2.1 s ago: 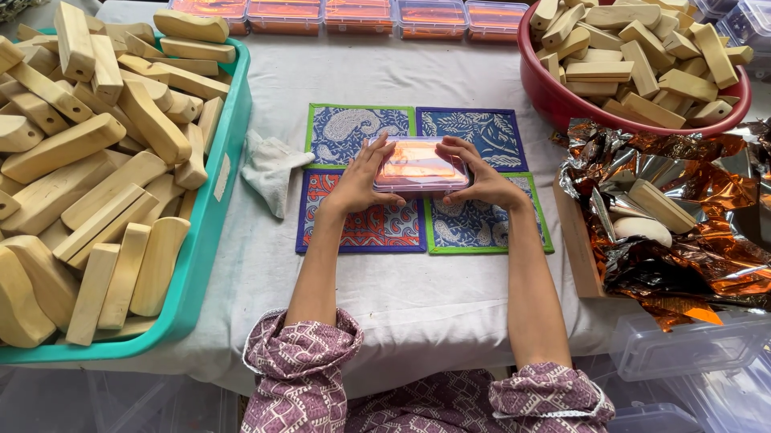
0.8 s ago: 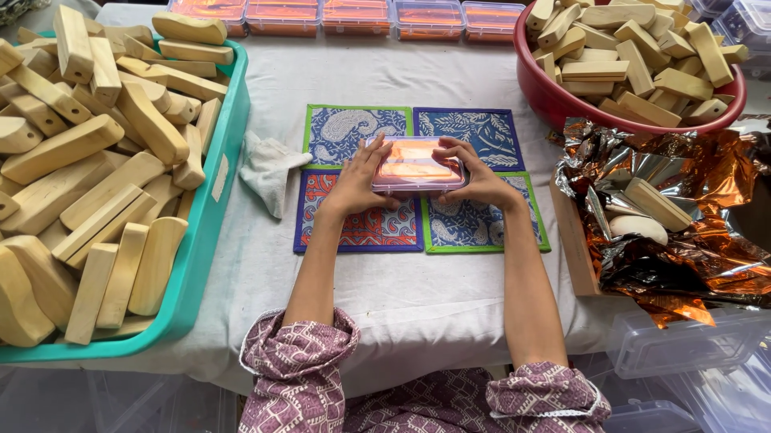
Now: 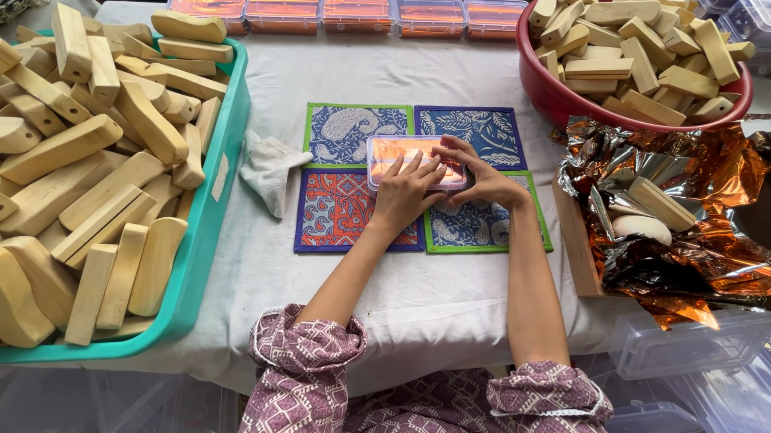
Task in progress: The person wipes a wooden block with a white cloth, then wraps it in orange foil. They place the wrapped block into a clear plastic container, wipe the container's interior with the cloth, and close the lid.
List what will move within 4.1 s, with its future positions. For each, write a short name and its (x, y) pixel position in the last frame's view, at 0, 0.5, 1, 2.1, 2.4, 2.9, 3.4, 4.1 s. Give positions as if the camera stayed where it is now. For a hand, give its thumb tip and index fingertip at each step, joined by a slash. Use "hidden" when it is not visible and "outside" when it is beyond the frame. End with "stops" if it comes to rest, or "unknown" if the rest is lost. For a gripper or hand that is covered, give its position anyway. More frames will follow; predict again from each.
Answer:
clear plastic container with orange foil inside: (416, 162) (415, 163) (415, 163) (410, 161) (417, 158) (416, 162) (422, 164) (433, 159)
white cloth: (270, 168) (270, 168) (302, 132) (422, 159) (396, 154) (436, 158) (399, 170) (473, 141)
left hand: (444, 199)/(444, 168) (390, 168)/(391, 144) (300, 146)/(298, 144) (382, 146)/(361, 122) (378, 139)/(364, 127) (373, 141)/(368, 130) (365, 140)/(370, 134) (418, 164)/(399, 117)
right hand: (451, 211)/(432, 151) (446, 189)/(435, 148) (446, 158)/(444, 133) (420, 154)/(428, 125) (383, 162)/(390, 130) (426, 165)/(435, 135) (388, 177)/(387, 148) (474, 135)/(473, 128)

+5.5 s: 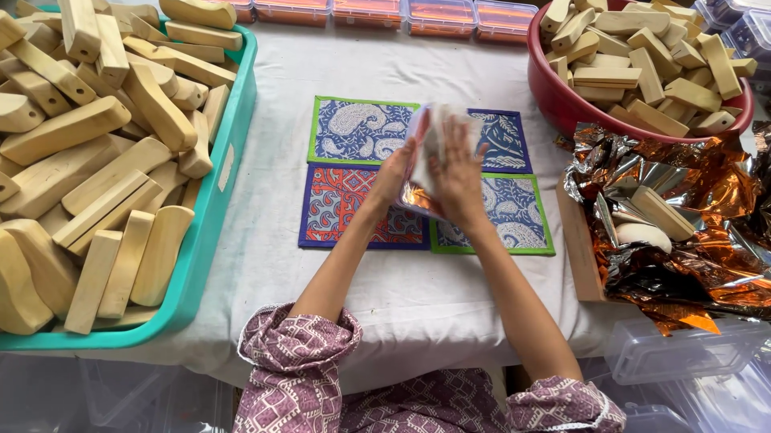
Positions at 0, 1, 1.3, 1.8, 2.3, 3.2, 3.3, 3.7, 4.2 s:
clear plastic container with orange foil inside: (431, 164) (444, 166) (402, 132) (417, 172) (427, 181) (436, 163) (437, 165) (419, 155) (407, 138)
white cloth: (443, 147) (481, 144) (425, 162) (453, 156) (404, 178) (469, 142) (477, 144) (458, 158) (445, 162)
left hand: (413, 143)/(429, 160) (440, 159)/(437, 155) (389, 135)/(394, 131) (381, 132)/(395, 139) (382, 134)/(403, 138) (415, 152)/(403, 123) (416, 154)/(404, 122) (397, 143)/(389, 123) (368, 130)/(363, 119)
right hand: (438, 154)/(450, 119) (490, 138)/(487, 125) (436, 154)/(426, 143) (457, 144)/(451, 152) (390, 187)/(398, 146) (482, 135)/(473, 137) (494, 135)/(473, 137) (471, 140)/(456, 147) (456, 147)/(460, 138)

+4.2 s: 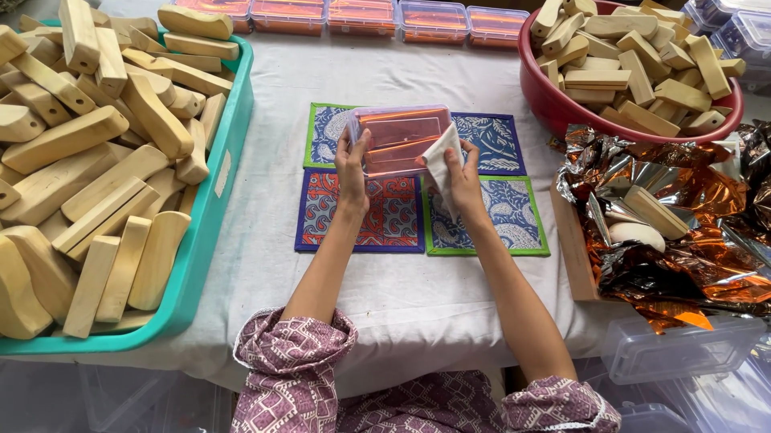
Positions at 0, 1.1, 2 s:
clear plastic container with orange foil inside: (402, 141) (391, 135) (391, 130)
white cloth: (441, 164) (383, 174) (570, 98)
right hand: (451, 149)/(455, 140) (388, 190)/(378, 170) (542, 101)/(592, 70)

